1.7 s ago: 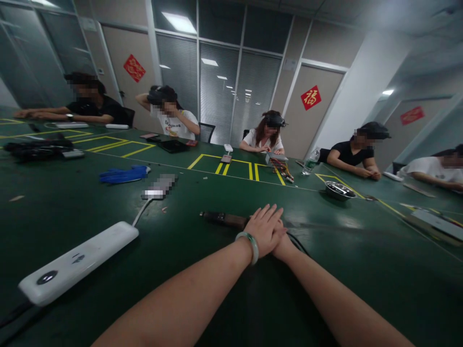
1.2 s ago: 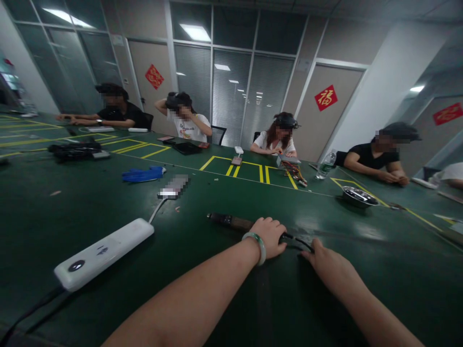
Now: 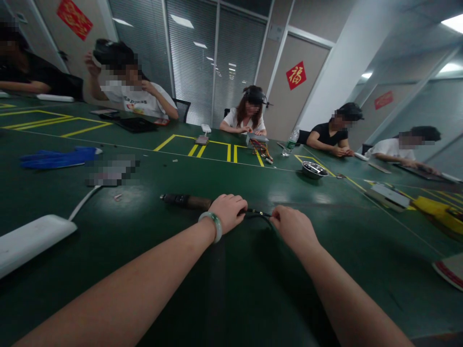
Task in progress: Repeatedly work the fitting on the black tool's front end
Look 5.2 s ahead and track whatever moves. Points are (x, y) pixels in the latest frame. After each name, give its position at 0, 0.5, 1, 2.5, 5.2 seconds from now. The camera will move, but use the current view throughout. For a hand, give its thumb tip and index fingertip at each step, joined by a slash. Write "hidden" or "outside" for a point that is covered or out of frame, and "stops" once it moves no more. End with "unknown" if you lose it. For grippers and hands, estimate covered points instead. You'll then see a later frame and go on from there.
black electric screwdriver: (205, 204) (205, 204) (205, 205) (224, 202) (340, 215)
black power cable with connector: (263, 216) (253, 211) (253, 212) (267, 208) (407, 289)
left hand: (245, 213)/(245, 212) (245, 214)/(245, 211) (245, 214)/(245, 211) (249, 217)/(258, 200) (249, 232)/(256, 214)
right hand: (273, 218)/(274, 219) (257, 211)/(253, 210) (255, 214)/(253, 212) (274, 205)/(271, 206) (226, 232)/(219, 209)

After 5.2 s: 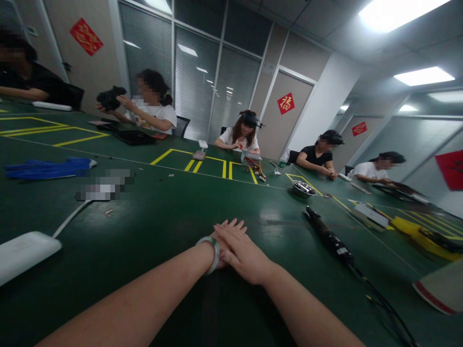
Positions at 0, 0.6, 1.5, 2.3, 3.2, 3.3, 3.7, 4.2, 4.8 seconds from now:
black electric screwdriver: (327, 235) (325, 233) (319, 227) (222, 232) (215, 226) (213, 225) (210, 225) stops
black power cable with connector: (378, 299) (378, 299) (378, 299) (378, 299) (269, 241) (265, 238) (258, 233) (257, 233) (254, 234)
left hand: (243, 252)/(250, 233) (247, 246)/(249, 229) (248, 246)/(249, 229) (253, 257)/(255, 216) (239, 241)/(232, 224) (236, 241)/(230, 224) (238, 240)/(233, 221) (247, 236)/(247, 230) (245, 236)/(247, 234)
right hand: (222, 251)/(216, 228) (334, 227)/(352, 239) (322, 233)/(333, 236) (245, 242)/(243, 230) (274, 253)/(276, 254) (271, 242)/(273, 245) (259, 231)/(260, 231) (259, 233)/(256, 232) (257, 236)/(256, 237)

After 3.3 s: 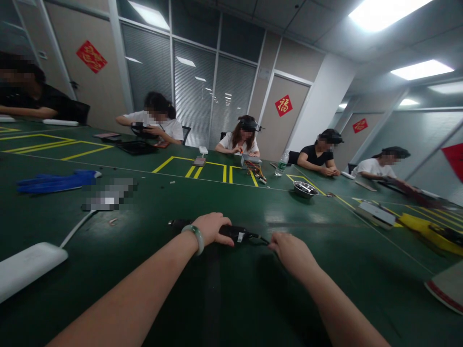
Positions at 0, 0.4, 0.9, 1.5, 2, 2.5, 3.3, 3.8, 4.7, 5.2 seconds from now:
black electric screwdriver: (213, 229) (209, 230) (210, 230) (208, 230) (209, 230) (207, 230) (207, 230) (207, 230) (209, 230) (305, 232)
black power cable with connector: (265, 241) (259, 236) (258, 236) (255, 237) (254, 237) (253, 237) (254, 236) (253, 237) hidden hidden
left hand: (236, 245)/(230, 228) (238, 244)/(233, 224) (247, 239)/(247, 234) (246, 240)/(248, 237) (246, 240)/(248, 236) (247, 240)/(248, 236) (246, 239)/(248, 236) (247, 239)/(248, 236) (248, 242)/(249, 229) (251, 246)/(251, 223)
right hand: (272, 244)/(275, 247) (260, 234)/(261, 234) (260, 236)/(257, 235) (258, 239)/(257, 240) (256, 241)/(255, 241) (256, 239)/(256, 241) (259, 238)/(256, 237) (256, 238)/(254, 236) (253, 234)/(250, 234) (336, 246)/(334, 248)

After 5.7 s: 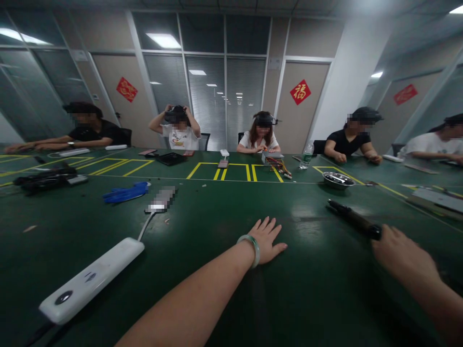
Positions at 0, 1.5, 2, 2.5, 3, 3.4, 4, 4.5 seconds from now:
black electric screwdriver: hidden (359, 221) (358, 220) (283, 218) (255, 229) (255, 228) (240, 226) (238, 226)
black power cable with connector: hidden hidden hidden (368, 252) (368, 252) (316, 243) (291, 230) (289, 227)

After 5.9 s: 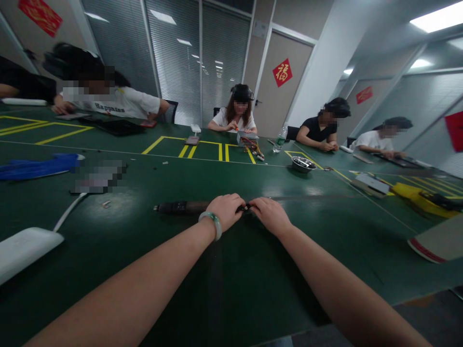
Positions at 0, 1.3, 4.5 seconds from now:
black electric screwdriver: (200, 207) (202, 208) (312, 199)
right hand: (252, 208)/(251, 206) (249, 207)/(248, 206) (318, 207)/(329, 202)

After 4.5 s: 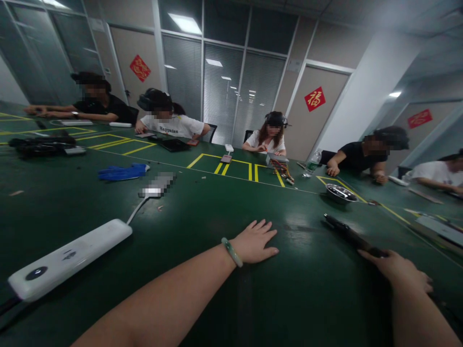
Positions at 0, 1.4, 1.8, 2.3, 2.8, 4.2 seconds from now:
black electric screwdriver: (354, 238) (250, 223) (236, 224) stops
black power cable with connector: hidden (296, 249) (287, 235) (281, 235) (279, 235) (278, 233)
right hand: (363, 249)/(378, 246) (301, 252)/(299, 250) (291, 238)/(288, 236) (285, 238)/(283, 237) (284, 238)/(280, 239) (282, 237)/(279, 237)

